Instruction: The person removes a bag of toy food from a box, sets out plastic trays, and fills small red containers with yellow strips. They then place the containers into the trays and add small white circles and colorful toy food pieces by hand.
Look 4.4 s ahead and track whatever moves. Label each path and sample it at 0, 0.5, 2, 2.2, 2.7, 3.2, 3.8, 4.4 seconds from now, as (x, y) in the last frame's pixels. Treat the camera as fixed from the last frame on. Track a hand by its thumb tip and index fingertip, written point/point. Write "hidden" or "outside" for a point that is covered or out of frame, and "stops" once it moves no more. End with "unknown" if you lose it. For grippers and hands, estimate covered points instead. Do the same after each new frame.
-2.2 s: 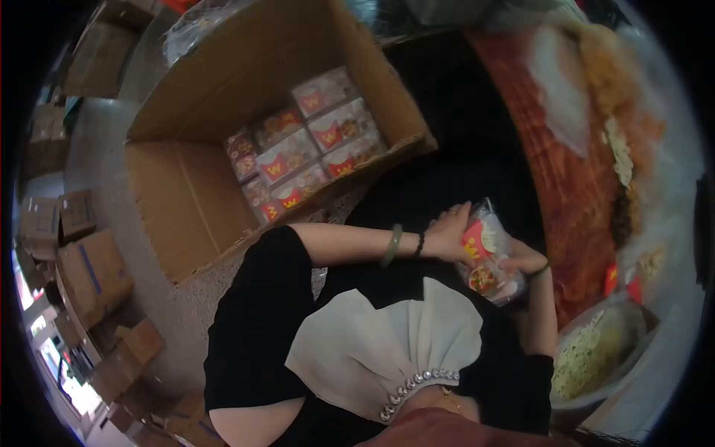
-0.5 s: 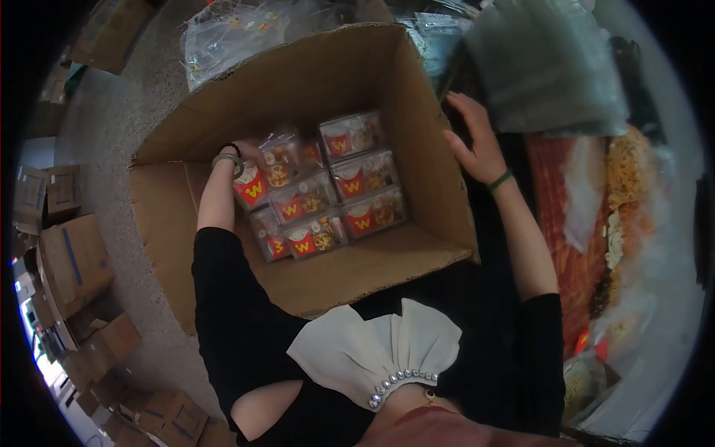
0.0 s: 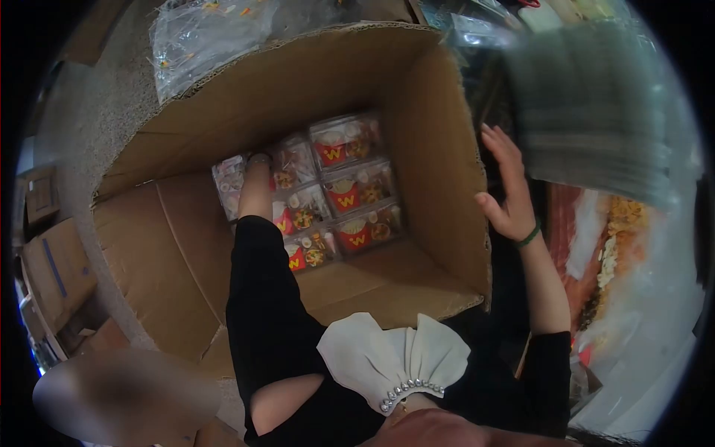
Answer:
left hand: (285, 159)/(285, 131) (260, 159)/(237, 147) (292, 141)/(288, 146) (293, 145)/(293, 153) (264, 160)/(246, 156) (253, 175)/(238, 173) (556, 141)/(560, 74) (652, 124)/(625, 53)
right hand: (475, 194)/(488, 135) (476, 194)/(487, 138) (472, 195)/(481, 138) (471, 194)/(479, 137) (473, 195)/(481, 139) (474, 191)/(480, 143) (660, 203)/(685, 202) (659, 156)/(654, 155)

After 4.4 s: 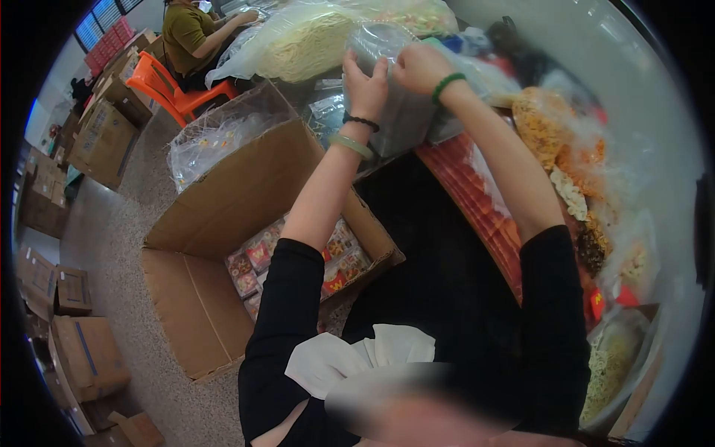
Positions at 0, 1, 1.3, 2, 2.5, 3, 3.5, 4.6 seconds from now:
clear plastic tray: hidden hidden hidden hidden hidden hidden (567, 288) (545, 278)
clear plastic tray: (380, 47) (504, 135) (532, 177) (519, 216) (536, 212) (550, 242) (524, 225) (487, 248)
left hand: (384, 59)/(351, 50) (546, 149)/(546, 137) (563, 203)/(560, 173) (549, 221)/(549, 203) (561, 219)/(560, 207) (575, 264)/(577, 244) (552, 224)/(550, 224) (526, 255)/(518, 211)
right hand: (395, 66)/(405, 68) (497, 186)/(519, 179) (559, 205)/(557, 200) (583, 238)/(579, 238) (564, 234)/(560, 231) (579, 273)/(576, 271) (599, 278)/(600, 278) (573, 256)/(566, 259)

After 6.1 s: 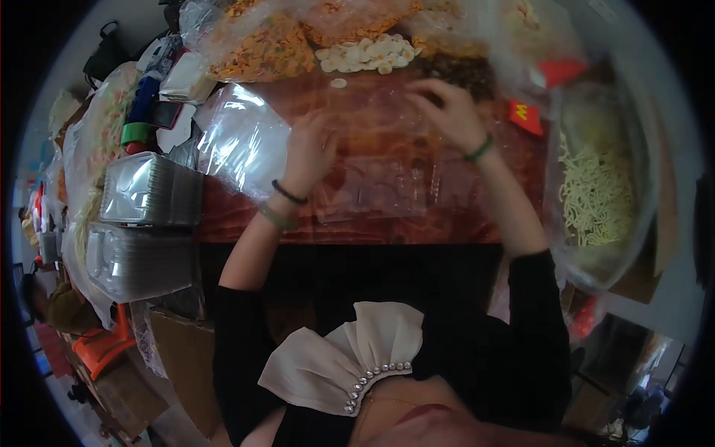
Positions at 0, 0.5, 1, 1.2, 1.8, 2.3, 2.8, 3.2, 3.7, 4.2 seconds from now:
clear plastic tray: (326, 117) (346, 112) stops
clear plastic tray: (416, 117) (444, 125) stops
small white toy egg disc: (338, 83) (339, 84) (543, 217) (642, 379) hidden hidden hidden hidden hidden hidden
red fry container: hidden hidden hidden hidden hidden (534, 121) (550, 122) (581, 132) (578, 179) (580, 196)
stack of red fry containers: (525, 116) (525, 116) (525, 116) (525, 116) (525, 116) (525, 117) (544, 120) stops
left hand: (343, 134)/(336, 116) (336, 114)/(330, 101) (423, 84)/(418, 60) (518, 122)/(521, 99) (533, 157)/(542, 139) (531, 137)/(537, 109) (552, 140)/(556, 110) (581, 141)/(577, 113) (580, 180)/(579, 174) (581, 200)/(580, 194)
right hand: (414, 99)/(412, 88) (342, 83)/(349, 79) (556, 236)/(567, 229) (638, 376)/(642, 386) (590, 299)/(589, 294) (541, 130)/(541, 129) (555, 135)/(555, 134) (592, 153)/(591, 150) (575, 206)/(587, 196) (581, 204)/(593, 197)

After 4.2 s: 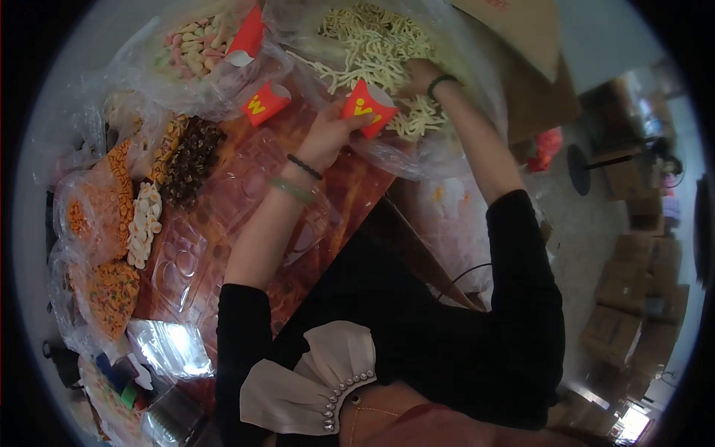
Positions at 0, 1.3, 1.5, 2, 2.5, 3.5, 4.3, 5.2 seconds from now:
red fry container: (369, 108) (362, 106) (365, 105) (373, 91) (371, 87) (361, 92) (341, 100) (272, 145)
bunch of yellow toy fries: hidden (388, 70) (388, 70) (390, 50) (379, 64) (363, 76) (342, 78) (268, 124)
left hand: (371, 114)/(370, 104) (365, 113)/(365, 104) (368, 109)/(367, 100) (378, 97)/(373, 86) (375, 92)/(365, 76) (370, 99)/(361, 78) (350, 103)/(340, 82) (285, 146)/(272, 127)
right hand: (398, 94)/(406, 70) (376, 80)/(396, 69) (380, 81)/(392, 72) (392, 60)/(400, 52) (385, 77)/(382, 68) (361, 76)/(357, 68) (354, 83)/(354, 71) (273, 128)/(266, 120)

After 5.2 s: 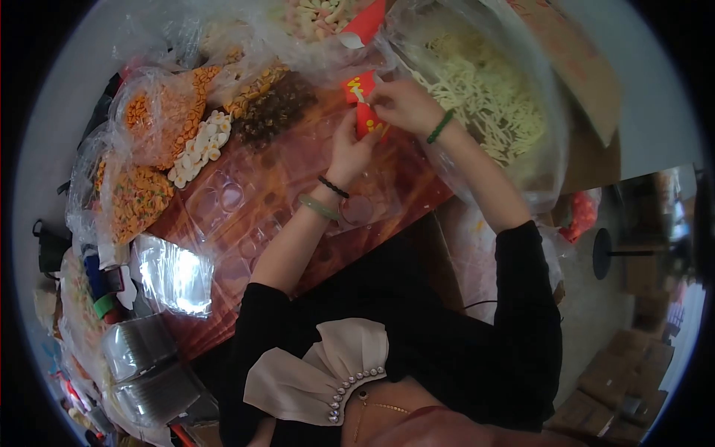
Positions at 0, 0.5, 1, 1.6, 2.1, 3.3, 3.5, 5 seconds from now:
red fry container: (370, 121) (351, 125) (304, 144) (296, 154) stops
red fry container: hidden hidden hidden hidden (392, 78) (417, 88) (435, 77) (461, 115)
stack of red fry containers: (360, 86) (360, 86) (360, 86) (362, 87) (385, 82) (409, 90) (407, 89) (383, 89)
bunch of yellow toy fries: (370, 103) (348, 107) (298, 127) (295, 136) (292, 144) stops
left hand: (378, 127)/(372, 106) (363, 132)/(355, 111) (312, 155)/(276, 127) (335, 116)/(313, 77) (395, 99)/(385, 63) (422, 107)/(416, 75) (411, 103)/(405, 65) (463, 112)/(464, 105)
right hand: (377, 106)/(373, 98) (349, 105)/(349, 100) (304, 136)/(303, 133) (379, 80)/(381, 77) (405, 84)/(408, 84) (432, 98)/(431, 98) (460, 86)/(458, 85) (482, 107)/(488, 97)

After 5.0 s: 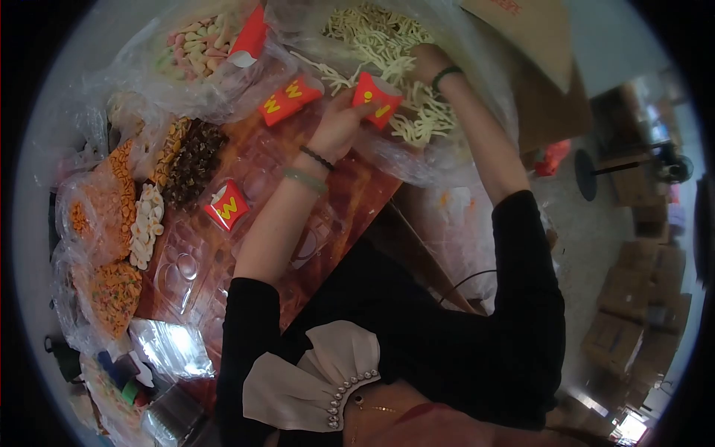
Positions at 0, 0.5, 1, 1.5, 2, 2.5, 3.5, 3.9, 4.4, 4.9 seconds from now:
red fry container: (377, 101) (377, 84) (378, 86) (372, 83) (374, 87) (370, 86) (357, 102) (291, 158) (269, 263) (264, 256)
bunch of yellow toy fries: (404, 67) (389, 69) (383, 69) (379, 67) (381, 75) (373, 70) (354, 82) (284, 133) (257, 247) (253, 242)
left hand: (376, 97)/(378, 87) (387, 86)/(380, 75) (387, 88)/(380, 73) (378, 85)/(371, 68) (383, 92)/(378, 74) (371, 90)/(369, 75) (364, 104)/(360, 86) (312, 167)/(276, 135) (291, 274)/(221, 248) (261, 154)/(224, 121)
right hand: (405, 78)/(409, 63) (393, 76)/(382, 64) (388, 71)/(386, 62) (398, 56)/(409, 50) (385, 79)/(384, 72) (390, 64)/(391, 60) (367, 91)/(361, 84) (295, 156)/(295, 149) (255, 254)/(254, 246) (304, 94)/(309, 87)

